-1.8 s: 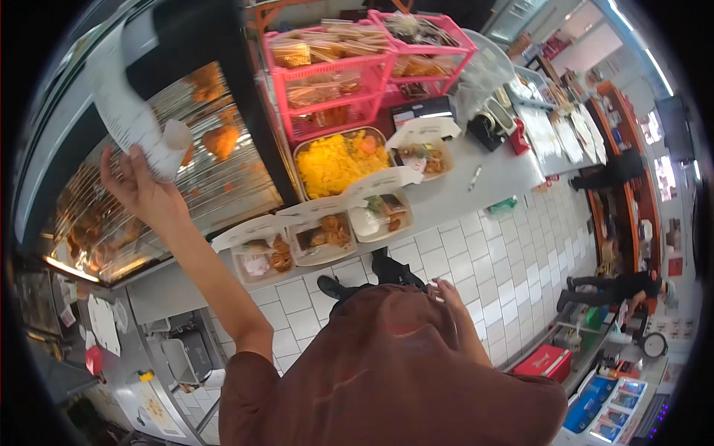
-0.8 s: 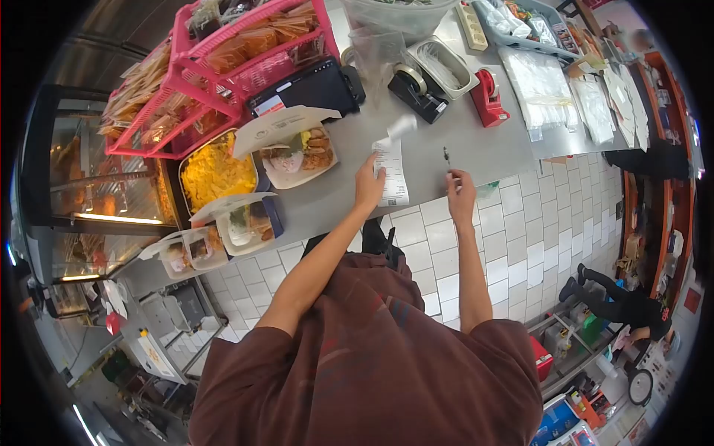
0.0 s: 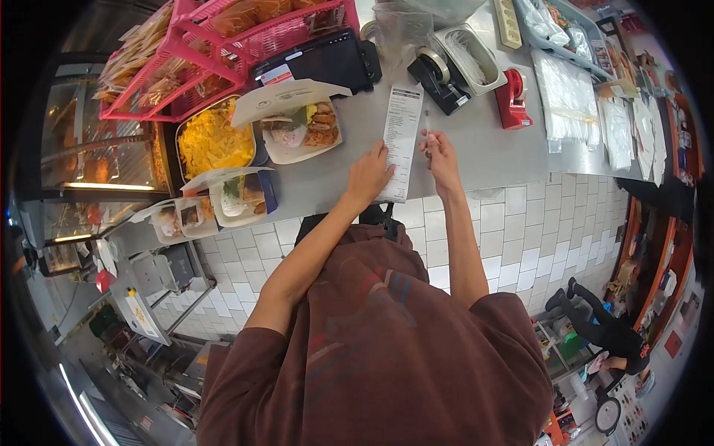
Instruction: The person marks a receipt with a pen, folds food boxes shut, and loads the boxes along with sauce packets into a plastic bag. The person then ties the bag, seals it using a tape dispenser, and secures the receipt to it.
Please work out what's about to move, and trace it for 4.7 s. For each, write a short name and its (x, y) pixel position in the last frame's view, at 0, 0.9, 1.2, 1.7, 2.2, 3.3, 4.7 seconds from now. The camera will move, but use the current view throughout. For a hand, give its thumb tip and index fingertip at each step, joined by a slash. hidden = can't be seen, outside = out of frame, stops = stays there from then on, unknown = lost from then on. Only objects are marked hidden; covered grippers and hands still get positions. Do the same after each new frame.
long white paper receipt: (399, 142) (402, 144) (402, 144) (401, 143) (402, 141) (416, 112) (416, 112)
pen: (427, 132) (419, 126) (420, 128) (421, 149) (425, 120) (390, 103) (390, 103)
orange Mang Katsu food box: (300, 128) (300, 128) (300, 128) (300, 128) (300, 128) (354, 149) (345, 154)
left hand: (394, 167)/(385, 150) (393, 174)/(384, 150) (393, 174)/(385, 156) (395, 175)/(386, 155) (395, 173)/(385, 157) (332, 157)/(303, 140) (332, 175)/(348, 148)
right hand: (428, 136)/(421, 135) (403, 125)/(405, 120) (406, 126)/(406, 122) (407, 146)/(410, 142) (407, 122)/(410, 118) (378, 145)/(386, 127) (382, 172)/(356, 163)

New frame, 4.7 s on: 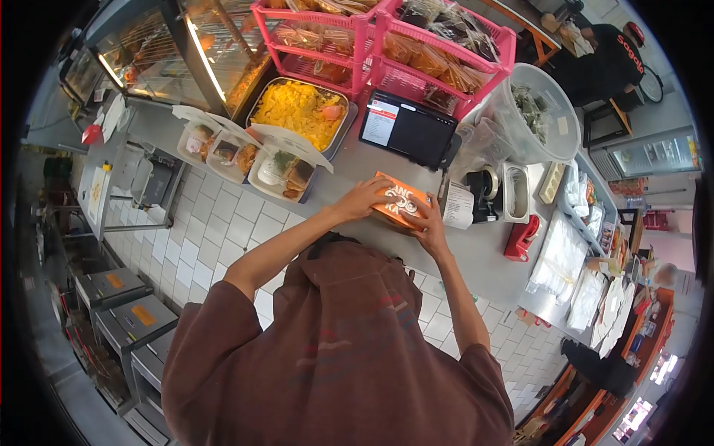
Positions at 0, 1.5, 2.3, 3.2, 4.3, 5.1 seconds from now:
orange Mang Katsu food box: (400, 202) (405, 211) (409, 225) (479, 281) stops
orange Mang Katsu food box: (283, 171) (283, 171) (283, 171) (326, 184) (336, 198) (339, 198)
left hand: (372, 210)/(399, 200) (413, 233)/(419, 193) (419, 228)/(429, 207) (310, 171)/(300, 146) (311, 174)/(310, 178) (320, 209)/(343, 195)
right hand: (409, 232)/(400, 214) (491, 253)/(494, 252) (423, 245)/(435, 242) (365, 190)/(380, 168) (363, 199)/(378, 203) (347, 225)/(339, 208)

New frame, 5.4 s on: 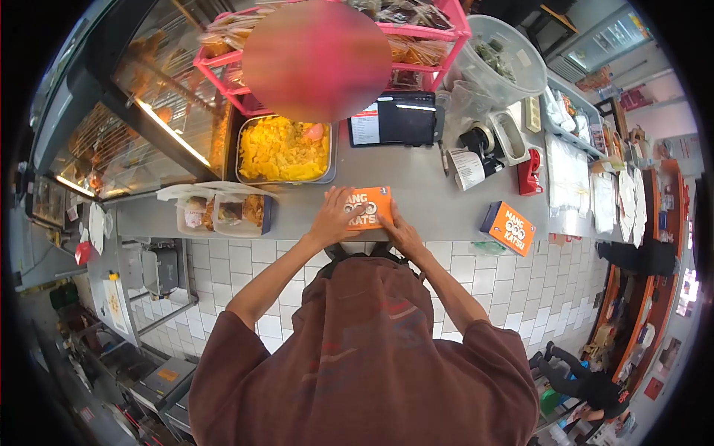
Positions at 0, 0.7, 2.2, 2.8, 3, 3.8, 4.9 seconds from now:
long white paper receipt: (466, 167) (466, 167) (466, 167) (466, 167) (466, 167) (469, 179) (418, 189)
orange Mang Katsu food box: (364, 210) (413, 192) (409, 194) (420, 194) (482, 207) (508, 210) (508, 210)
left hand: (356, 231)/(367, 202) (420, 214)/(416, 179) (424, 214)/(415, 179) (438, 213)/(436, 180) (494, 232)/(506, 198) (459, 183)/(455, 177) (405, 216)/(400, 204)
right hand: (386, 228)/(379, 214) (541, 185)/(538, 185) (426, 208)/(438, 211) (515, 233)/(533, 238) (523, 228)/(528, 234) (531, 223)/(547, 224) (446, 165)/(447, 155)

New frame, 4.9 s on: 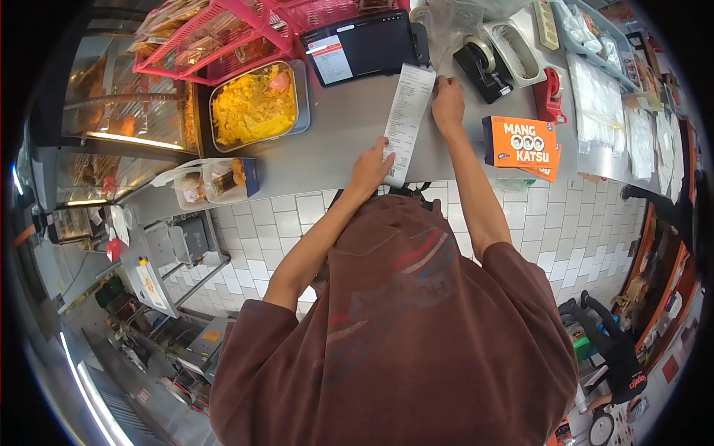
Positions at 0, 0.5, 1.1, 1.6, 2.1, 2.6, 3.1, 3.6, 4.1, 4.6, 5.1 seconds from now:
long white paper receipt: (406, 123) (408, 124) (407, 123) (397, 116) (399, 119) (396, 123) (386, 129) (412, 128) (410, 122) stops
pen: hidden (425, 125) (441, 107) (422, 110) (408, 145) (394, 162) (398, 129) (405, 123) stops
orange Mang Katsu food box: (229, 180) (229, 180) (229, 180) (229, 180) (229, 180) (229, 180) (229, 180) (226, 179) (291, 157) (312, 155) (324, 148)
left hand: (392, 155)/(385, 142) (393, 162)/(389, 146) (386, 168)/(383, 153) (378, 167)/(374, 152) (380, 175)/(376, 154) (374, 180)/(369, 156) (366, 183)/(361, 157) (241, 173)/(231, 168) (272, 173)/(256, 157) (258, 148)/(262, 146) (272, 153)/(282, 157)
right hand: (438, 90)/(438, 79) (421, 128)/(425, 124) (425, 104)/(427, 103) (408, 105)/(409, 106) (400, 140)/(403, 135) (388, 154)/(389, 150) (402, 135)/(398, 116) (423, 136)/(429, 115) (321, 145)/(323, 115) (329, 126)/(328, 112) (339, 129)/(353, 131)

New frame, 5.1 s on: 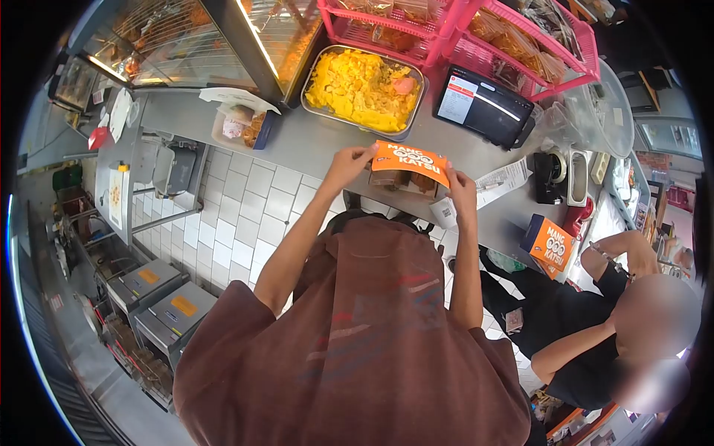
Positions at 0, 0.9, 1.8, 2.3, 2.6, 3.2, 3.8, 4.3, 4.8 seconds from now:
orange Mang Katsu food box: (408, 167) (407, 177) (412, 176) (418, 170) (417, 170) (418, 170) (420, 169) (425, 170) (550, 252)
left hand: (379, 148)/(375, 155) (382, 189)/(404, 154) (403, 195)/(411, 167) (420, 196)/(424, 162) (421, 196)/(424, 162) (422, 194)/(422, 161) (426, 194)/(421, 158) (435, 194)/(428, 153) (299, 138)/(285, 125)
right hand: (447, 165)/(445, 171) (420, 191)/(434, 157) (446, 208)/(450, 192) (557, 195)/(556, 193) (556, 192)/(555, 194) (566, 207)/(565, 207) (428, 194)/(430, 196) (444, 190)/(460, 187) (561, 262)/(559, 264)

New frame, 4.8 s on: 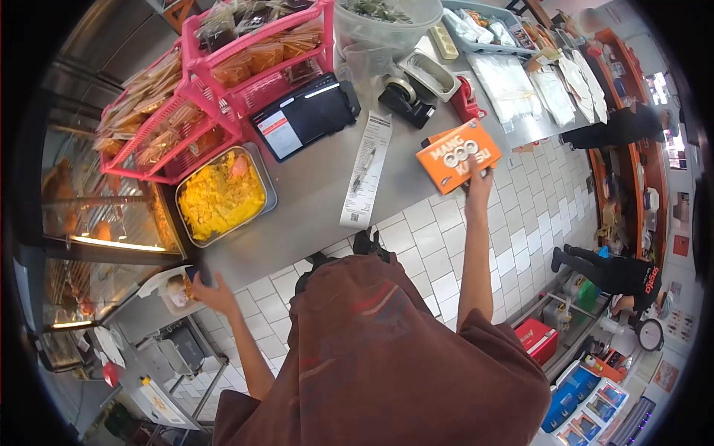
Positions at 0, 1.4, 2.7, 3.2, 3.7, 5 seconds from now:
orange Mang Katsu food box: (180, 290) (278, 229) (284, 241) (283, 233) (278, 235) (282, 231)
left hand: (214, 272)/(198, 272) (245, 231)/(233, 226) (267, 250)/(249, 235) (280, 255)/(282, 230) (299, 246)/(284, 225) (302, 235)/(288, 217)
right hand: (473, 157)/(478, 157) (504, 109)/(508, 111) (302, 225)/(315, 185) (308, 237)/(284, 207) (301, 235)/(299, 221) (369, 231)/(371, 232)

